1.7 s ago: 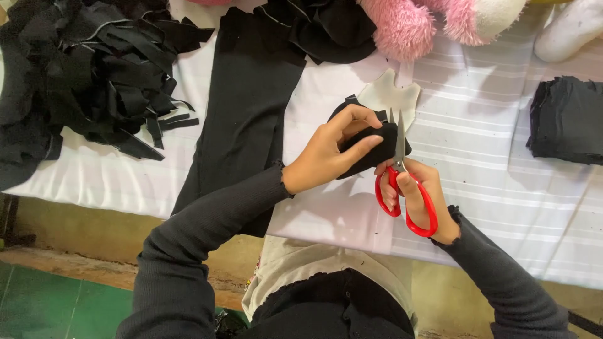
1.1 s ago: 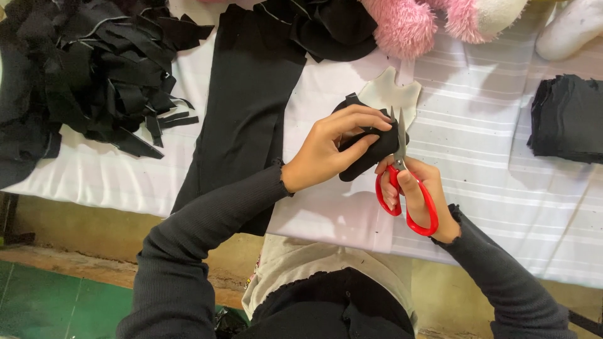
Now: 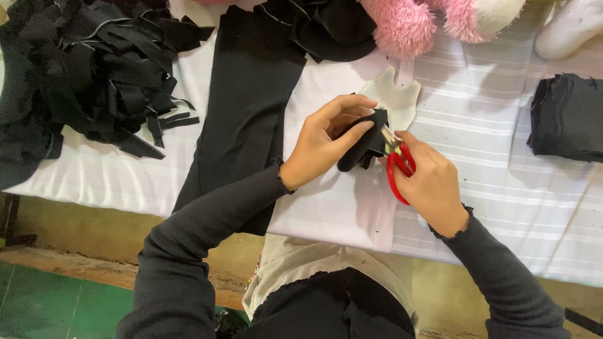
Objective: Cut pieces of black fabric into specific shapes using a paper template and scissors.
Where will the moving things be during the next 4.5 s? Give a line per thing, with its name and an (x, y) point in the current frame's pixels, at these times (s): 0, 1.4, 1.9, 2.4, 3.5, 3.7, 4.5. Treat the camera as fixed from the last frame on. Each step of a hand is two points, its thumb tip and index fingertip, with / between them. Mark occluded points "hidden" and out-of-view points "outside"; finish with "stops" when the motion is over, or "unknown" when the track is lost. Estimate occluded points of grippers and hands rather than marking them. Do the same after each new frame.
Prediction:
red-handled scissors: (397, 153) (383, 145) (383, 145) (383, 145) (405, 117) (403, 118) (447, 109)
rounded black fabric piece: (366, 139) hidden hidden hidden (580, 119) stops
chalk-marked black fabric piece: (346, 108) (346, 108) (346, 108) (354, 132) (355, 105) (351, 102) (379, 145)
small black fabric offcut: hidden (358, 170) (356, 163) (355, 156) (368, 142) (364, 135) (403, 127)
left hand: (369, 123)/(374, 100) (360, 180)/(375, 167) (360, 180)/(375, 169) (339, 124)/(345, 113) (330, 98)/(329, 94) (328, 103)/(329, 84) (370, 183)/(381, 186)

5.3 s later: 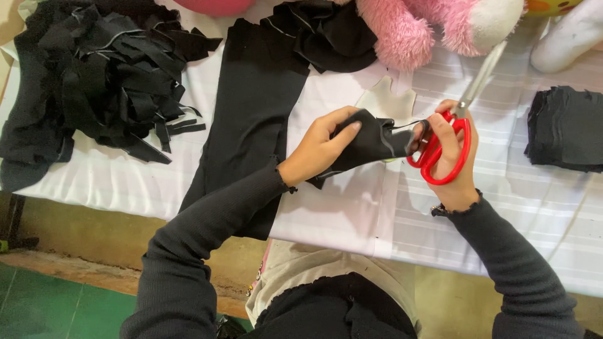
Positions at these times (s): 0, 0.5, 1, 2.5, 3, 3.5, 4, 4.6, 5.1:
red-handled scissors: (456, 121) (460, 117) (413, 148) (415, 143) (404, 143) (415, 136) (413, 132) (417, 128) (425, 146)
chalk-marked black fabric piece: (363, 143) (370, 148) (369, 162) (366, 164) (362, 147) (365, 142) (360, 141) (355, 122) (339, 112)
small black fabric offcut: (405, 139) (411, 107) (380, 113) (386, 113) stops
left hand: (359, 123)/(374, 116) (367, 139)/(387, 131) (370, 151)/(388, 145) (378, 179)/(381, 147) (361, 136)/(368, 116) (356, 124)/(364, 98) (345, 133)/(369, 147) (365, 135)/(358, 78) (358, 117)/(340, 63)
right hand: (438, 116)/(440, 111) (439, 110)/(450, 114) (392, 142)/(409, 134) (387, 166)/(404, 135) (381, 164)/(399, 138) (390, 155)/(406, 131) (388, 160)/(402, 126) (391, 146)/(415, 115) (429, 141)/(393, 134)

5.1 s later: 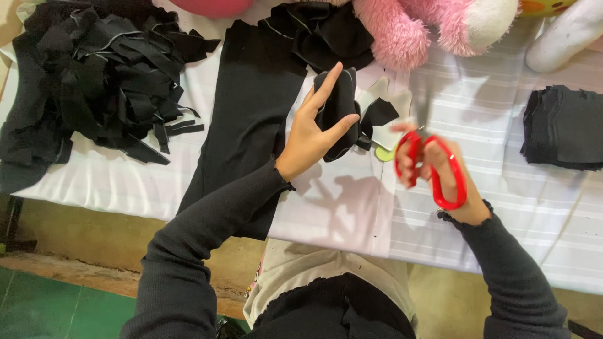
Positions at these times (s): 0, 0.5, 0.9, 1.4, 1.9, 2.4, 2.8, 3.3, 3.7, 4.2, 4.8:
red-handled scissors: (423, 144) (393, 162) (394, 160) (390, 163) stops
chalk-marked black fabric piece: (337, 110) (346, 113) (354, 115) (343, 115) (338, 110) (342, 115) stops
left hand: (356, 115)/(339, 62) (358, 118)/(358, 81) (353, 118)/(368, 111) (365, 122)/(367, 93) (360, 119)/(352, 77) (364, 124)/(357, 80) (364, 125)/(357, 81) (364, 125)/(356, 80) (364, 125)/(355, 80) (363, 125)/(356, 80) (360, 119)/(357, 84)
right hand: (427, 139)/(392, 133) (403, 167)/(362, 157) (401, 165)/(363, 155) (393, 171)/(366, 173) (390, 171)/(361, 176) (391, 172)/(372, 182) (387, 168)/(370, 181) (387, 168)/(374, 186) (388, 163)/(384, 193) (386, 162)/(387, 194) (396, 167)/(367, 183)

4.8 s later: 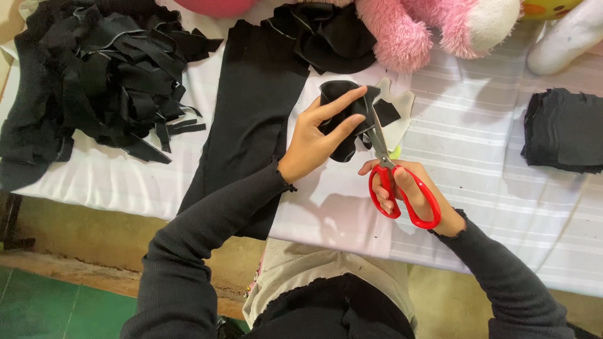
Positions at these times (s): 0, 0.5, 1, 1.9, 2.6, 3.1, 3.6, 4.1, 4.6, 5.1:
chalk-marked black fabric piece: (345, 116) (356, 126) (356, 126) (357, 127) (361, 132) (361, 131) (361, 131) (363, 134) (365, 139) (364, 139)
left hand: (361, 119)/(360, 84) (370, 135)/(370, 91) (370, 137)/(367, 84) (370, 135)/(367, 85) (372, 143)/(372, 93) (373, 143)/(371, 90) (373, 142)/(371, 87) (376, 147)/(372, 86) (379, 157)/(375, 89) (379, 157)/(374, 88)
right hand: (397, 167)/(368, 184) (395, 173)/(369, 184) (392, 167)/(376, 190) (388, 161)/(390, 196) (391, 163)/(377, 195) (390, 161)/(384, 196) (389, 160)/(390, 196) (399, 161)/(384, 200) (396, 159)/(388, 197) (394, 156)/(394, 197)

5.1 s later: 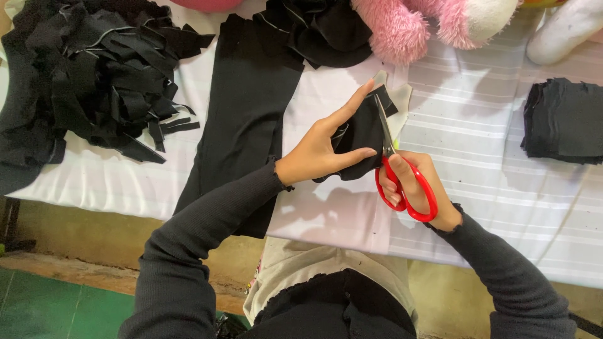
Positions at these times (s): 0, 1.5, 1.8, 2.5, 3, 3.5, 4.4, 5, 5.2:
red-handled scissors: (393, 158) (402, 148) (403, 150) (416, 143) (413, 146) (417, 143) (412, 147) stops
chalk-marked black fabric piece: (360, 134) (358, 139) (366, 160) (349, 155) (356, 157) (368, 141) stops
left hand: (376, 152)/(370, 80) (379, 158)/(353, 63) (385, 186)/(374, 84) (360, 124)/(371, 115) (364, 134)/(370, 122) (361, 128)/(358, 87) (372, 156)/(388, 150) (368, 150)/(388, 142) (368, 143)/(388, 128)
right hand: (391, 150)/(392, 192) (392, 147)/(379, 146) (386, 152)/(385, 155) (402, 142)/(394, 129) (396, 148)/(390, 145) (401, 144)/(394, 141) (396, 145)/(391, 150) (398, 147)/(387, 147) (407, 148)/(386, 137)

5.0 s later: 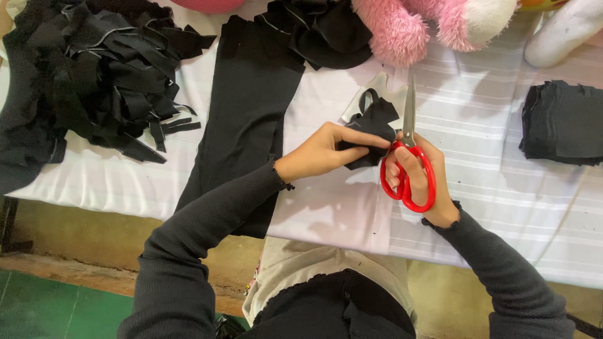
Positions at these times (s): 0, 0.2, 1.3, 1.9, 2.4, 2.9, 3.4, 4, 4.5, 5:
red-handled scissors: (408, 147) (411, 148) (383, 163) (382, 165) (385, 164) stops
chalk-marked black fabric piece: (366, 146) (367, 142) (347, 113) (344, 112) (345, 112) (342, 109) (347, 112) (350, 114) stops
left hand: (368, 151)/(388, 143) (369, 144)/(388, 130) (361, 124)/(364, 99) (359, 124)/(359, 93) (358, 123)/(356, 88) (359, 123)/(354, 82) (363, 128)/(360, 88) (366, 137)/(366, 96) stops
right hand: (398, 148)/(387, 148) (407, 150)/(386, 138) (380, 171)/(356, 167) (378, 165)/(359, 176) (384, 165)/(367, 178) (384, 163)/(370, 177) (388, 165)/(361, 172) (384, 164)/(361, 169) (386, 160)/(364, 171) (385, 155)/(369, 181)

